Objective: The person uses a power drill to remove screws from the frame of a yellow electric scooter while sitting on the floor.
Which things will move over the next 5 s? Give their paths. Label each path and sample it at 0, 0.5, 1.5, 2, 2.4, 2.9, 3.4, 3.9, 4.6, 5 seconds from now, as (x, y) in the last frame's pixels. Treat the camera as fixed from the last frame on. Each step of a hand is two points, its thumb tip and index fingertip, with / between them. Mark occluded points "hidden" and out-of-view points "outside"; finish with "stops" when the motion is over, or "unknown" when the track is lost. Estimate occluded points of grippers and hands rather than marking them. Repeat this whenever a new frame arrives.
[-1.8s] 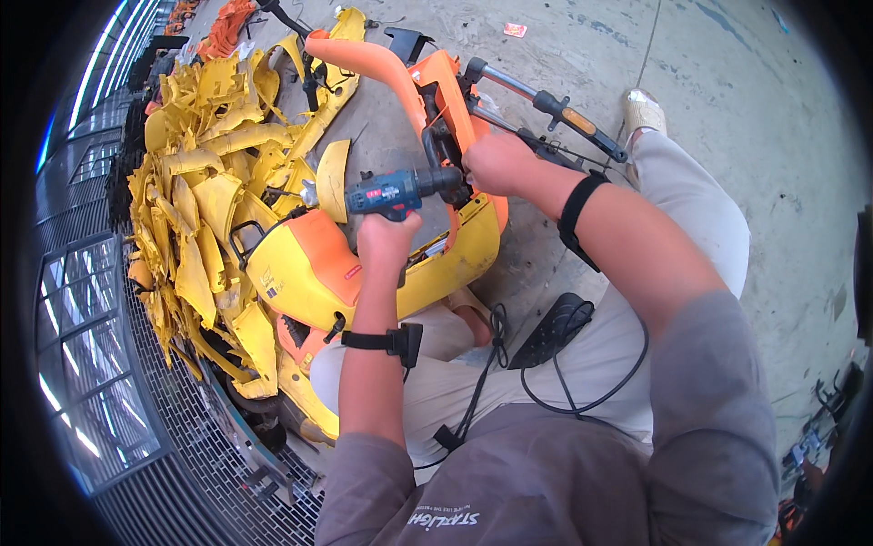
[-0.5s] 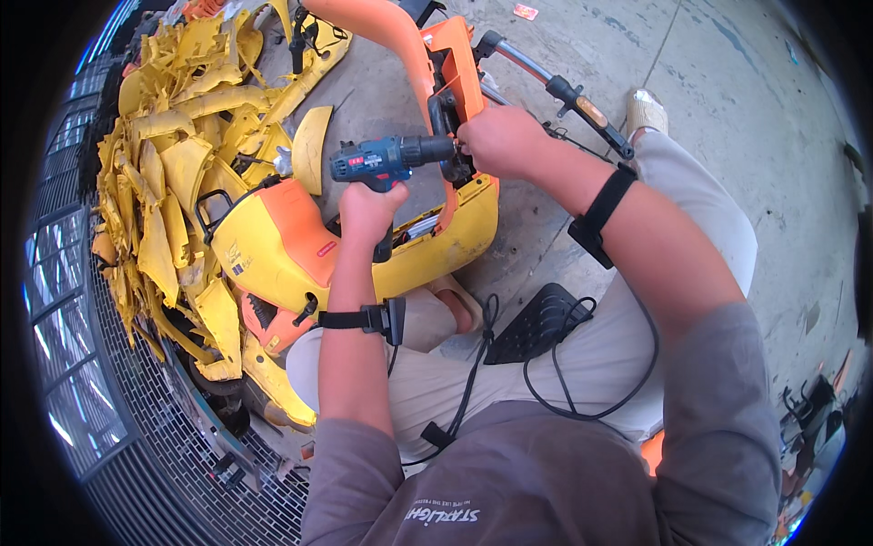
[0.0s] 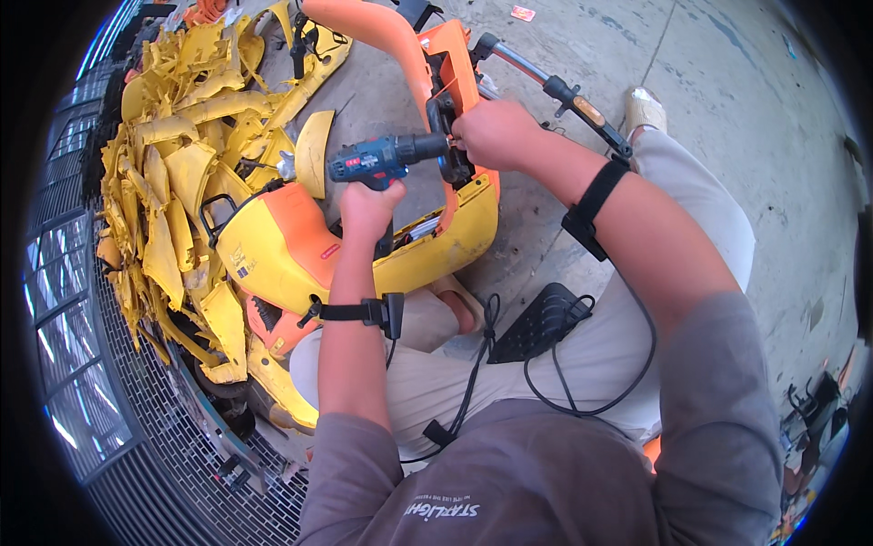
blue and black cordless drill: (378, 162) (377, 146) (372, 150) (388, 174) (380, 161) (370, 158) (371, 159) (372, 160) (393, 190) (297, 227)
left hand: (397, 183)/(385, 181) (400, 166)/(385, 158) (398, 173)/(379, 166) (407, 198)/(386, 186) (398, 187)/(379, 180) (391, 179)/(373, 172) unknown
right hand: (474, 146)/(471, 145) (465, 132)/(470, 130) (472, 134)/(470, 132) (486, 166)/(482, 164) (477, 155)/(476, 153) (462, 144)/(463, 141) (481, 172)/(477, 169) (469, 146)/(471, 145) (480, 164)/(487, 162) (502, 108)/(462, 91)

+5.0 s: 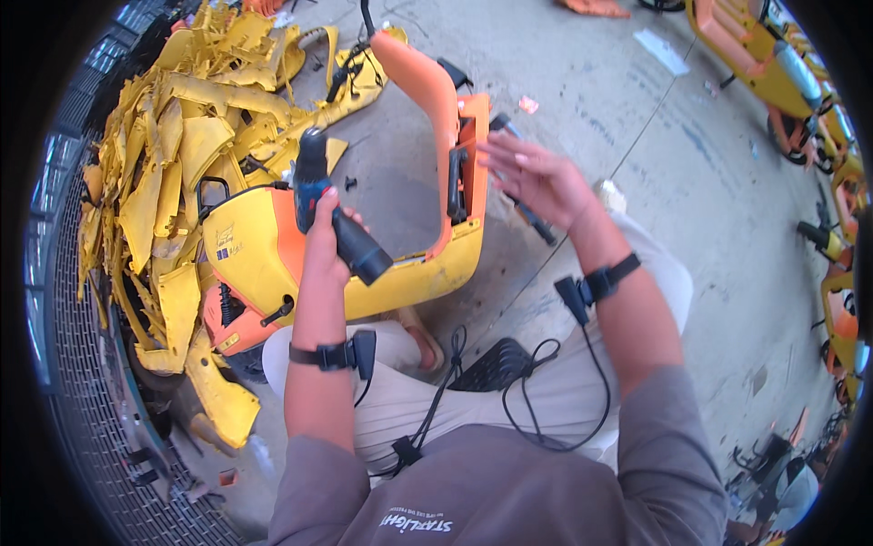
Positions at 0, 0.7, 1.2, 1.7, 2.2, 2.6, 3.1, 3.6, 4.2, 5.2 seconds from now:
blue and black cordless drill: (323, 207) (362, 241) (423, 241) (558, 242) (586, 226) (582, 234) (579, 224) (573, 218) (630, 192) (637, 210)
left hand: (339, 189)/(347, 208) (361, 217)/(372, 229) (445, 248)/(436, 242) (493, 278)/(496, 257) (458, 214)/(447, 174) (454, 227)/(445, 187) (426, 217)/(420, 200) (447, 200)/(438, 189) (473, 217)/(456, 179) (475, 208)/(461, 171)
right hand: (523, 154)/(495, 140) (590, 228)/(579, 235) (500, 278)/(503, 256) (556, 229)/(533, 229) (581, 208)/(551, 198) (580, 208)/(564, 205) (583, 204)/(571, 202) (570, 200)/(551, 195) (642, 174)/(625, 166) (640, 189)/(627, 192)

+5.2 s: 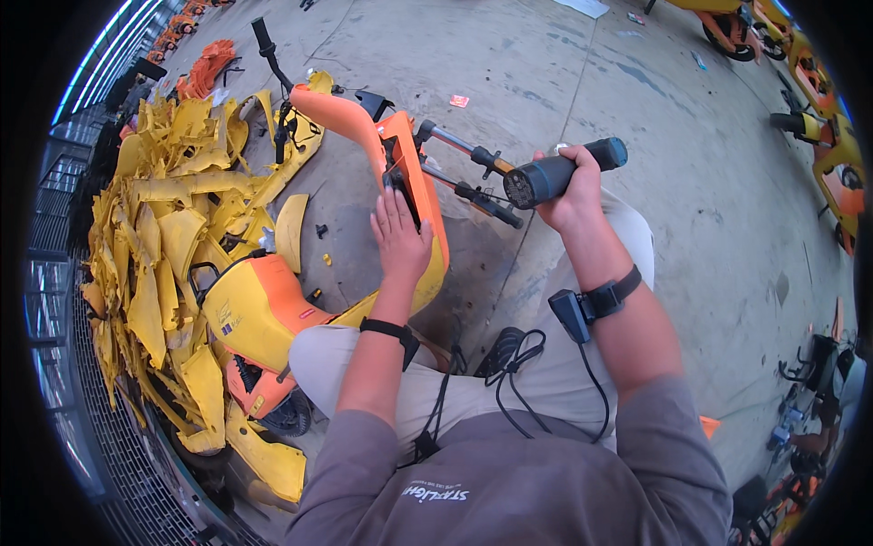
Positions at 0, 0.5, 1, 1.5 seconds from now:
blue and black cordless drill: (569, 169) (537, 179) (510, 265) (514, 282)
left hand: (423, 222)/(398, 194) (373, 264)/(373, 250) (413, 241)/(408, 226) (387, 225)/(387, 184)
right hand: (562, 148)/(554, 156) (522, 164)/(522, 170) (497, 276)/(501, 269) (499, 289)/(504, 285)

